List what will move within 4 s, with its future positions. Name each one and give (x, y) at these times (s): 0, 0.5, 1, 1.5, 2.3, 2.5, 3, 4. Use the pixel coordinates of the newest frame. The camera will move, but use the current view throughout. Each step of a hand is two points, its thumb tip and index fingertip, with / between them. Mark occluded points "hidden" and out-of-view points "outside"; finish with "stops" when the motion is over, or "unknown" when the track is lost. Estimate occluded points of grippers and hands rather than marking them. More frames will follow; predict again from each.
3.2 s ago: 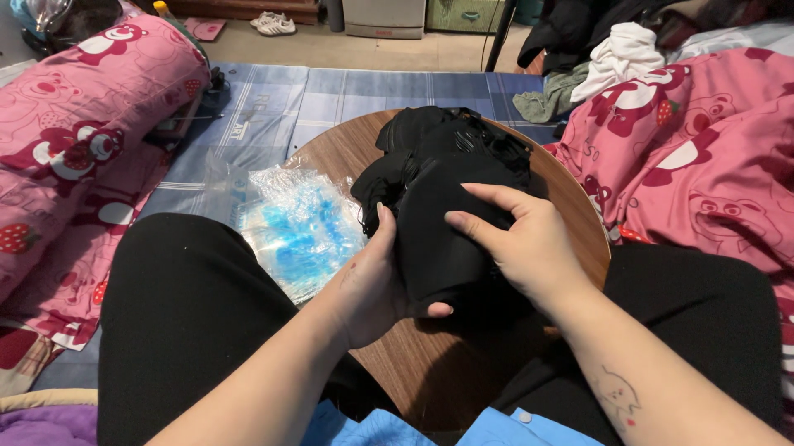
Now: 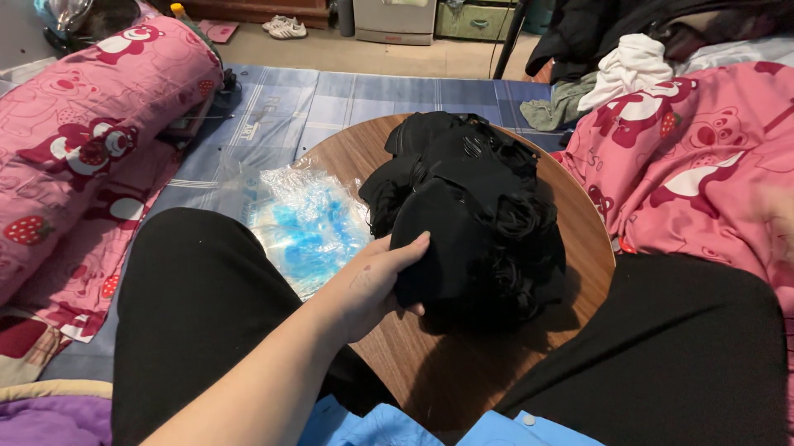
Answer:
stack of black fabric pads: (440, 242) (435, 237) (428, 233) (423, 232) (421, 232) (423, 230) (419, 228) (433, 238)
black fabric pad: hidden hidden (470, 180) (470, 180) (470, 180) (467, 168) (496, 139) (438, 224)
left hand: (431, 236)/(438, 253) (425, 228)/(433, 237) (423, 217)/(429, 223) (418, 216)/(420, 220) (418, 216)/(414, 221) (421, 213)/(414, 221) (409, 215)/(414, 224) (428, 219)/(442, 236)
right hand: (710, 187)/(706, 200) (495, 217)/(517, 163) (480, 218)/(486, 189) (518, 217)/(508, 209) (450, 190)/(468, 163) (458, 189)/(465, 175) (541, 107)/(529, 118) (439, 202)/(442, 182)

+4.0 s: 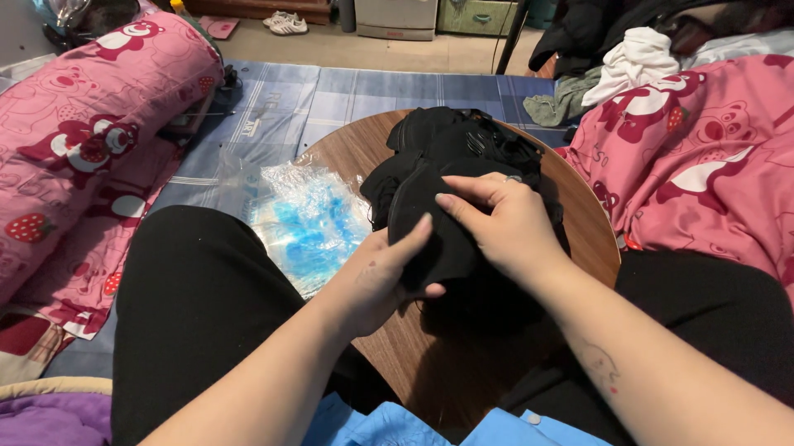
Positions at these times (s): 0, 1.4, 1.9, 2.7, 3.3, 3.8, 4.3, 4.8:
stack of black fabric pads: (434, 235) (410, 218) (418, 230) (427, 233) stops
black fabric pad: hidden hidden (465, 172) (505, 138) (436, 222) (435, 225) hidden hidden
left hand: (429, 216)/(444, 233) (387, 191)/(408, 225) (402, 199)/(421, 231) (404, 199)/(421, 230) (378, 169)/(436, 204) (434, 219)/(445, 224) (431, 223)/(439, 230) (424, 220)/(430, 237)
right hand: (440, 199)/(444, 178) (464, 210)/(459, 193) (466, 184)/(479, 160) (548, 112)/(535, 122) (447, 190)/(447, 181) (444, 194)/(442, 183) (445, 203)/(440, 190) (442, 221)/(436, 187)

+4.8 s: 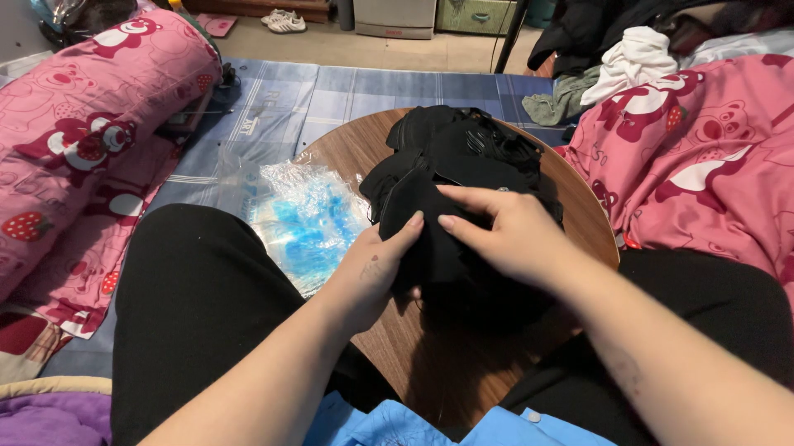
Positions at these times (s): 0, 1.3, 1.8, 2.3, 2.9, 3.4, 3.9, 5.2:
stack of black fabric pads: (429, 235) (426, 234) (429, 238) (433, 246) (437, 240) (437, 244) (445, 258) (435, 240)
black fabric pad: (474, 175) (470, 168) (483, 168) (437, 227) (437, 230) hidden hidden hidden
left hand: (425, 219)/(431, 236) (423, 211)/(419, 229) (418, 205)/(423, 227) (368, 183)/(434, 220) (442, 224)/(448, 229) (449, 232)/(451, 248) (454, 250)/(447, 269) (424, 211)/(428, 244)
right hand: (443, 220)/(437, 186) (488, 168)/(487, 168) (528, 142)/(519, 138) (459, 188)/(452, 180) (460, 196)/(455, 183) (447, 210)/(445, 183) (434, 207)/(426, 184) (471, 177)/(479, 151)

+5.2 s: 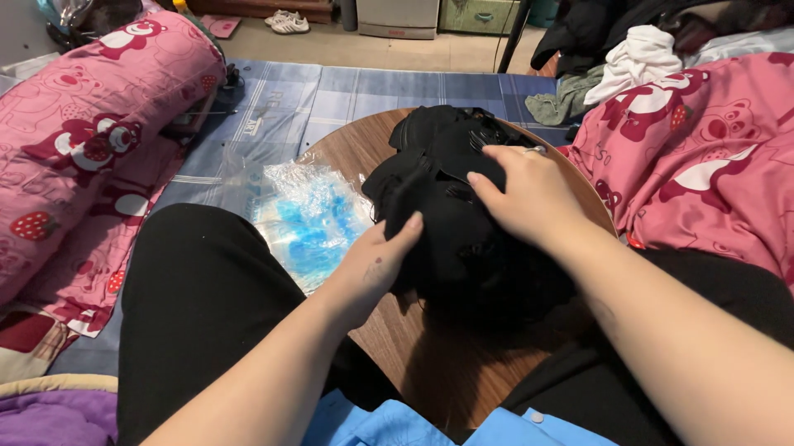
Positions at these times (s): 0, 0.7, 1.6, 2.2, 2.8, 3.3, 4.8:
stack of black fabric pads: (438, 238) (455, 250) (440, 240) (442, 244) (442, 238) (449, 252) (424, 224)
black fabric pad: (469, 167) (470, 172) (482, 165) (446, 223) (442, 228) hidden hidden
left hand: (427, 209)/(431, 243) (439, 236)/(443, 257) (434, 218)/(441, 241) (398, 175)/(440, 215) (446, 222)/(450, 231) (455, 235)/(455, 263) (415, 201)/(419, 232)
right hand: (474, 175)/(482, 150) (480, 177)/(480, 174) (521, 139)/(507, 140) (473, 196)/(465, 189) (460, 197)/(452, 184) (451, 205)/(434, 170) (478, 186)/(482, 167)

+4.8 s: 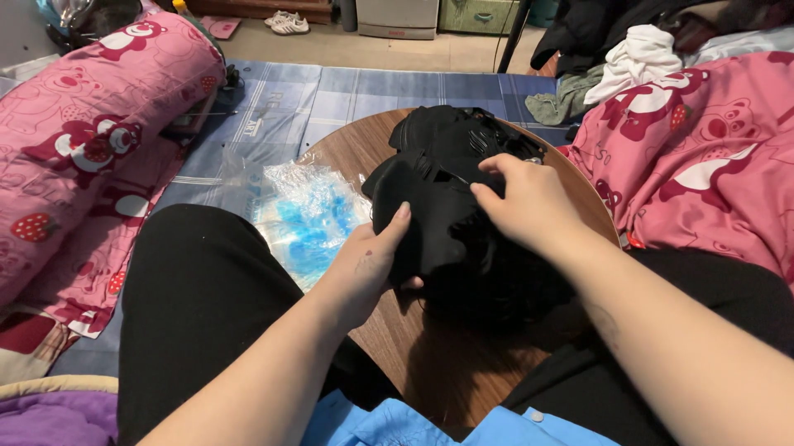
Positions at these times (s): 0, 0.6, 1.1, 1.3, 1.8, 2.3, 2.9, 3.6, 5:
stack of black fabric pads: (424, 225) (431, 231) (434, 235) (437, 260) (446, 251) (449, 244) (451, 252) (458, 260) (442, 239)
black fabric pad: (471, 171) (478, 176) (496, 126) (451, 188) (450, 230) (449, 235) hidden hidden hidden
left hand: (415, 202)/(420, 233) (425, 202)/(422, 232) (426, 214)/(426, 237) (433, 224)/(439, 242) (390, 181)/(444, 223) (459, 227)/(465, 243) (457, 235)/(459, 262) (457, 245)/(455, 279) (431, 214)/(439, 239)
right hand: (478, 187)/(482, 168) (487, 196)/(483, 187) (544, 118)/(542, 123) (495, 159)/(493, 162) (479, 208)/(479, 204) (477, 210)/(476, 210) (468, 221)/(459, 198) (459, 224)/(463, 178) (472, 184)/(480, 174)

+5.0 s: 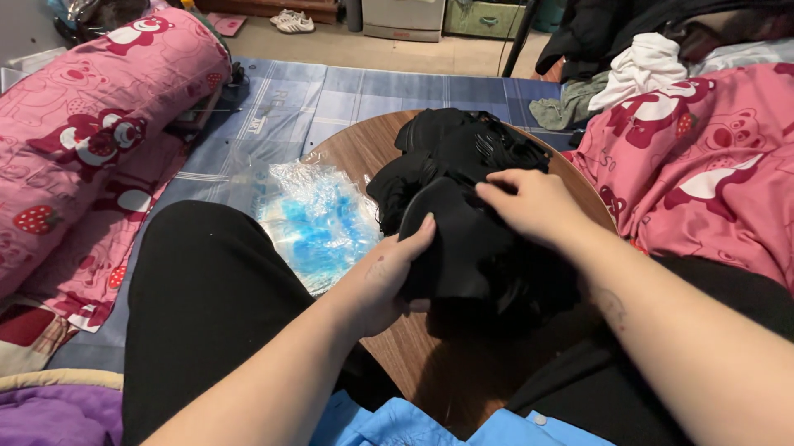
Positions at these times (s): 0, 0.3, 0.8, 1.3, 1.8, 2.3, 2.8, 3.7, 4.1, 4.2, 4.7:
stack of black fabric pads: (449, 242) (447, 240) (446, 242) (449, 253) (448, 257) (451, 242) (461, 261) (422, 222) (448, 250) (456, 257) (456, 256)
black fabric pad: (486, 183) (484, 183) (491, 119) (452, 231) (450, 236) (451, 234) hidden hidden hidden hidden hidden
left hand: (440, 216)/(446, 242) (437, 217)/(444, 240) (434, 213)/(448, 256) (406, 194)/(450, 229) (381, 178)/(452, 220) (454, 230)/(458, 240) (469, 246)/(464, 272) (414, 203)/(421, 245) (446, 225)/(439, 265) (454, 231)/(446, 267) (463, 230)/(456, 260)
right hand: (479, 187)/(487, 178) (491, 181)/(487, 181) (541, 89)/(532, 94) (479, 198)/(477, 190) (479, 205)/(476, 196) (483, 192)/(475, 184) (474, 210)/(454, 169) (491, 233)/(487, 211) (482, 196)/(498, 171) (472, 202)/(490, 174) (497, 189)/(491, 180)

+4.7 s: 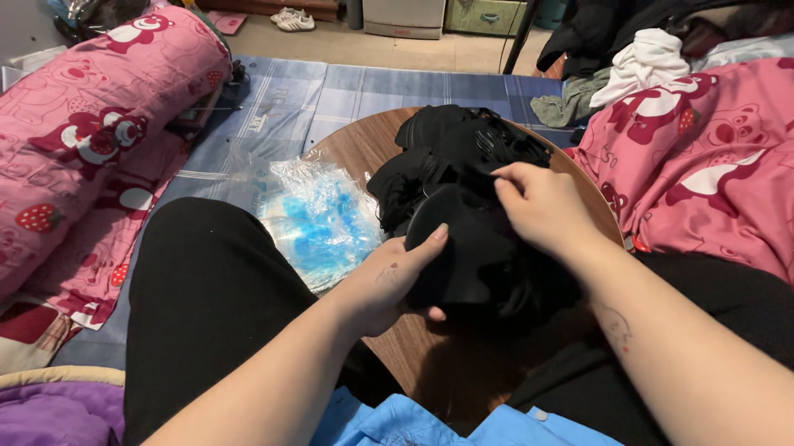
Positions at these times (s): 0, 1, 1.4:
black fabric pad: (486, 180) (489, 184) (522, 150)
left hand: (464, 224)/(457, 255) (459, 224)/(458, 249) (447, 219)/(453, 245)
right hand: (498, 184)/(492, 175) (499, 189)/(502, 181) (552, 136)/(551, 137)

